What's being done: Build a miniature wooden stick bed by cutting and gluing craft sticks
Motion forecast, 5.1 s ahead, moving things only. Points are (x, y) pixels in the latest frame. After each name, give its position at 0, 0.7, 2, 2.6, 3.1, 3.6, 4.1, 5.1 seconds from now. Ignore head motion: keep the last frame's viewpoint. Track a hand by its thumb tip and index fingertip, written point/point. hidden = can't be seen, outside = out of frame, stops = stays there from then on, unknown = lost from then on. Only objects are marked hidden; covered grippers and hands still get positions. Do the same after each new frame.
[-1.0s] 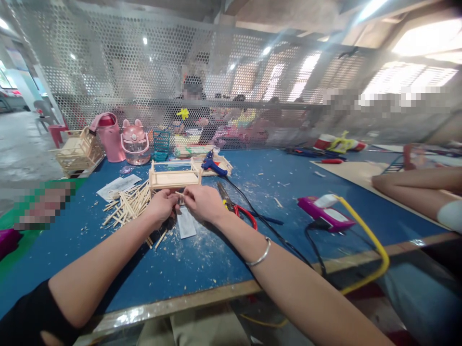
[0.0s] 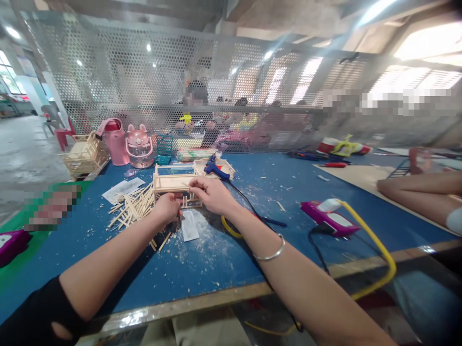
miniature wooden stick bed frame: (178, 184) (178, 184) (178, 184) (178, 184) (178, 184) (178, 184) (192, 169) (196, 189)
short wooden stick: (186, 185) (182, 196) (179, 196) (179, 197) (191, 182) (201, 171) (221, 170) (211, 241)
left hand: (181, 203)/(185, 196) (184, 200)/(187, 195) (185, 200)/(184, 197) (185, 198)/(186, 196) (175, 200)/(178, 198) (158, 196)/(149, 201) (183, 139)/(182, 142) (223, 181)/(226, 177)
right hand: (193, 187)/(190, 188) (189, 196)/(187, 199) (188, 197)/(186, 200) (188, 196)/(186, 199) (195, 185)/(192, 186) (206, 173)/(203, 173) (226, 174)/(224, 178) (219, 236)/(219, 243)

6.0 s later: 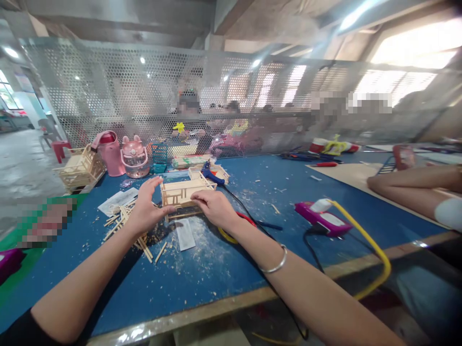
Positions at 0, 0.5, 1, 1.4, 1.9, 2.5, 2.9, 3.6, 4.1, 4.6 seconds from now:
short wooden stick: (185, 202) (185, 200) (185, 200) (185, 201) (185, 201) (157, 208) (182, 232) (180, 216) (180, 223) (181, 223)
scissors with yellow and red handles: (232, 224) (232, 224) (232, 224) (232, 224) (232, 224) (232, 224) (232, 224) (252, 204) (210, 241) (204, 239)
left hand: (175, 205)/(164, 179) (182, 202)/(165, 169) (182, 201)/(167, 169) (181, 200)/(169, 169) (181, 203)/(167, 169) (147, 187)/(154, 197) (194, 234)/(203, 226) (179, 215)/(185, 229) (182, 219)/(189, 225) (183, 222)/(185, 242)
right hand: (193, 201)/(189, 203) (193, 198)/(189, 202) (192, 198)/(188, 201) (192, 198)/(188, 201) (192, 198)/(188, 201) (197, 202)/(193, 205) (188, 232)/(182, 235) (237, 207)/(240, 198) (199, 250)/(198, 221) (191, 256)/(190, 225)

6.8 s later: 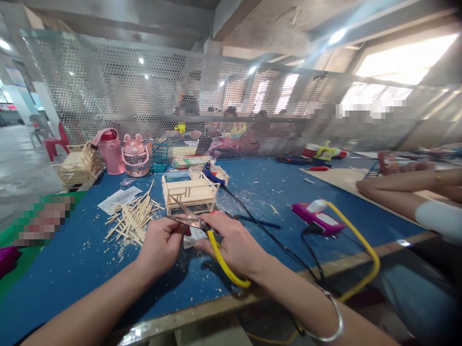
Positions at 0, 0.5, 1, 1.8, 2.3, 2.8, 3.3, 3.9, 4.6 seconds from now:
short wooden stick: (184, 224) (188, 225) (191, 219) (186, 222) (186, 222) (187, 222) (184, 225) (186, 227) (196, 217)
scissors with yellow and red handles: (210, 233) (210, 236) (215, 224) (209, 232) (211, 233) (211, 233) (212, 234) (211, 237) (215, 225)
left hand: (182, 227)/(190, 237) (187, 229)/(193, 239) (195, 220)/(199, 229) (189, 223)/(189, 239) (190, 221)/(191, 235) (187, 225)/(191, 238) (185, 226)/(190, 238) (188, 228)/(191, 242) (198, 221)/(198, 230)
right hand: (195, 243)/(197, 223) (194, 248)/(193, 227) (198, 232)/(199, 225) (193, 245)/(198, 224) (196, 263)/(197, 221) (194, 264)/(197, 223) (195, 249)/(198, 225) (197, 250)/(199, 227) (200, 228)/(201, 227)

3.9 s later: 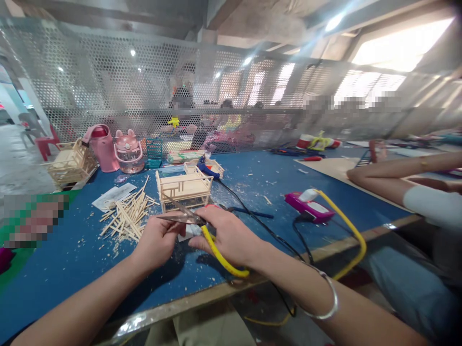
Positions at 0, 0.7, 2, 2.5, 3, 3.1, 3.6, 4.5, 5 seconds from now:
short wooden stick: (180, 220) (189, 211) (179, 205) (179, 217) stops
scissors with yellow and red handles: (204, 229) (208, 217) (249, 211) stops
left hand: (182, 222)/(185, 235) (191, 214)/(192, 223) (180, 203)/(173, 215) (178, 222)/(180, 217) (182, 231)/(178, 223) (183, 232)/(176, 225) (183, 235)/(175, 225) stops
right hand: (190, 242)/(193, 220) (193, 221)/(195, 220) (181, 210)/(178, 208) (183, 214)/(184, 219) (181, 216)/(183, 217) (182, 216)/(184, 219) stops

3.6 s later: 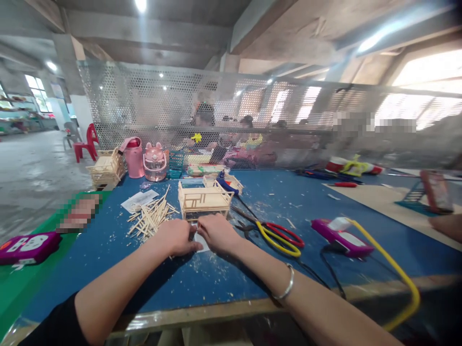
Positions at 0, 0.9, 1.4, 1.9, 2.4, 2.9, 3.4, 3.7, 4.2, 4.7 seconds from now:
short wooden stick: (197, 228) (200, 227) (198, 227) (198, 227) (201, 230) (200, 230) (204, 223) (202, 226) (201, 221) (202, 209)
left hand: (202, 247)/(194, 235) (201, 248)/(195, 235) (201, 248)/(196, 235) (201, 249)/(195, 236) (201, 249)/(196, 234) (201, 249)/(196, 236) (201, 244)/(195, 231) (201, 227)/(198, 232) (199, 223)/(200, 226) (192, 211)/(186, 202)
right hand: (199, 230)/(203, 233) (202, 231)/(204, 234) (200, 228)/(203, 233) (202, 230)/(204, 234) (202, 231)/(204, 235) (202, 229)/(203, 233) (204, 216)/(206, 231) (203, 216)/(204, 230) (204, 220)/(203, 223) (210, 210)/(206, 213)

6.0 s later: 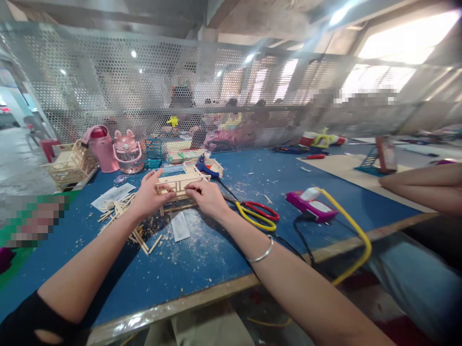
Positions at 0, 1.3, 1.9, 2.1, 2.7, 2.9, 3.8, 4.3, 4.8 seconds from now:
short wooden stick: (180, 193) (186, 215) (179, 215) (180, 215) (181, 210) (182, 209) (177, 213) (182, 214) (182, 211)
scissors with yellow and red handles: (248, 210) (248, 210) (246, 212) (244, 209) (254, 200) (214, 218) (202, 224) (208, 226) (232, 220)
left hand: (173, 193)/(170, 180) (185, 218)/(189, 219) (182, 217)/(182, 225) (184, 216)/(183, 224) (185, 209)/(187, 217) (183, 209)/(186, 219) (178, 214)/(176, 230) (184, 215)/(182, 229) (184, 211)/(187, 217)
right hand: (187, 190)/(182, 192) (188, 215)/(187, 218) (241, 207)/(242, 207) (254, 216)/(244, 204) (245, 205)/(234, 186) (207, 226)/(203, 204) (200, 229)/(188, 214) (212, 228)/(197, 213) (223, 225)/(220, 211)

